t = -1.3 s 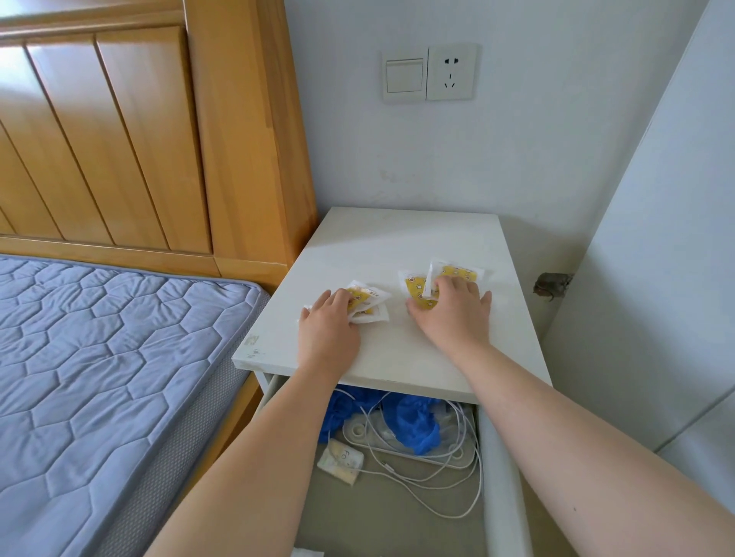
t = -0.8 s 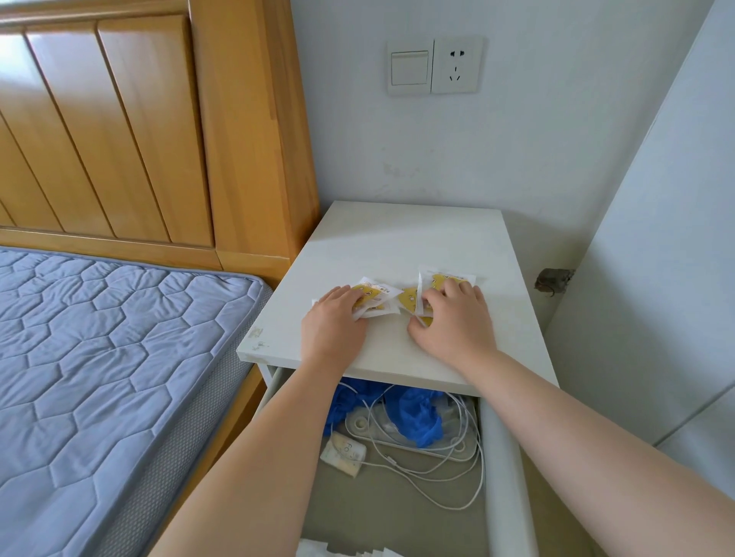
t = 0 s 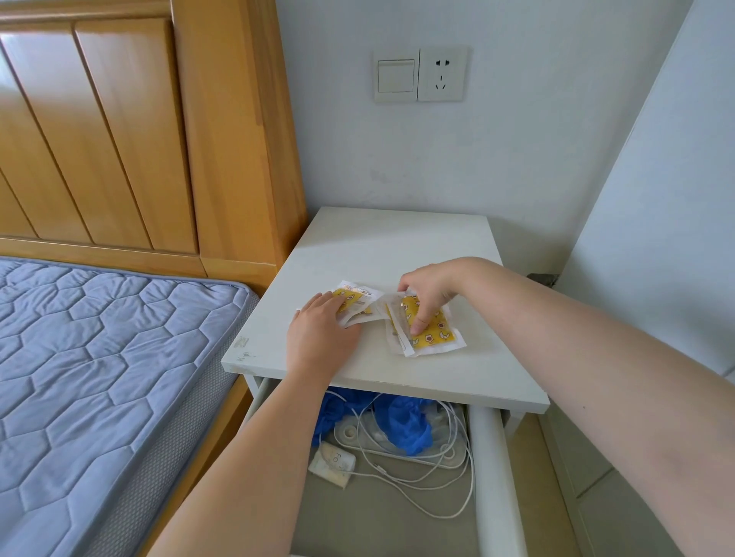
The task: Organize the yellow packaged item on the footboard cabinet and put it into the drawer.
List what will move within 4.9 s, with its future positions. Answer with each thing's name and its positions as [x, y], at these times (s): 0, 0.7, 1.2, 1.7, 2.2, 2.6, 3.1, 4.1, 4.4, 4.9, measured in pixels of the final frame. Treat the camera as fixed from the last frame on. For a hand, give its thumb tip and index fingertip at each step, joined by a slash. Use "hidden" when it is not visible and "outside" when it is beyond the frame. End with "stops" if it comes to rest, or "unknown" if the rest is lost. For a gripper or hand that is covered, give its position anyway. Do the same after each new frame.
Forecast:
bunch of yellow and white packets: [354, 303] [356, 303] [366, 315] [361, 326] [386, 347] [356, 459] [310, 480] [335, 508] [337, 524] outside
bunch of yellow and white packets: [425, 323] [439, 307] [463, 294] [460, 294] [461, 328] [444, 421] outside outside outside outside
left hand: [353, 312]/[344, 289] [364, 310]/[347, 288] [349, 307]/[354, 309] [371, 342]/[348, 312] [380, 347]/[378, 337] [349, 466]/[364, 452] [300, 477]/[291, 462] [327, 509]/[323, 488] [332, 525]/[330, 508] outside
right hand: [408, 333]/[401, 288] [424, 306]/[436, 301] [463, 285]/[480, 299] [459, 285]/[470, 290] [459, 309]/[472, 321] [441, 394]/[445, 388] [383, 552]/[385, 540] outside outside outside/[356, 510]

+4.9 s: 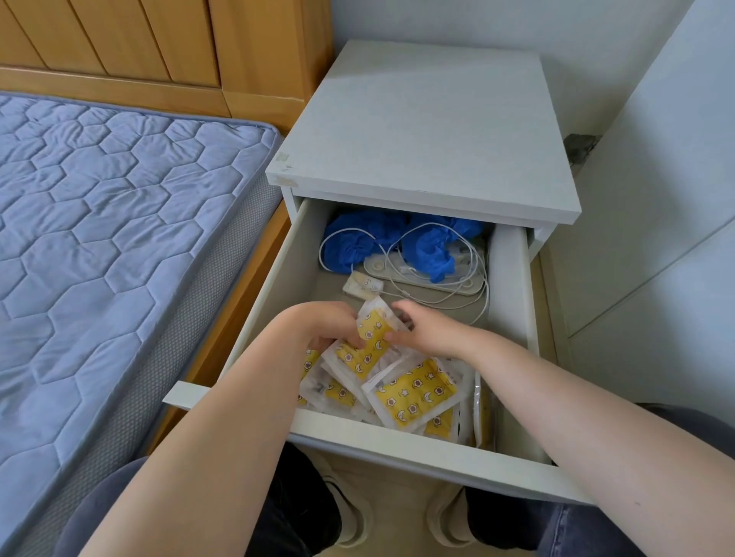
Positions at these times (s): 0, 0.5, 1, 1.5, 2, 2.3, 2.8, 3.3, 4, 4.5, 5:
bunch of yellow and white packets: [366, 348] [353, 391] [351, 395] [357, 390] [363, 381] [363, 380] hidden hidden hidden hidden hidden
bunch of yellow and white packets: [415, 392] [413, 397] [415, 411] [419, 397] [423, 399] [429, 401] [472, 475] [472, 475] hidden hidden hidden
white nightstand drawer: [393, 333] [393, 333] [393, 333] [393, 333] [393, 333] [393, 333] [393, 333] [380, 343] [392, 289] [405, 253] [413, 252]
left hand: [364, 347]/[371, 343] [353, 396]/[362, 359] [360, 413]/[387, 355] [382, 408]/[385, 355] [382, 412]/[383, 350] [395, 404]/[396, 335] [432, 454]/[431, 412] [428, 437]/[419, 360] [443, 278]/[437, 189] [447, 226]/[444, 161] [452, 215]/[446, 151]
right hand: [380, 336]/[387, 310] [383, 351]/[388, 332] [383, 373]/[391, 357] [404, 348]/[419, 353] [406, 369]/[426, 357] [421, 367]/[428, 351] [455, 411]/[454, 387] [473, 446]/[479, 363] [477, 283]/[516, 193] [480, 237]/[502, 179] [480, 218]/[503, 162]

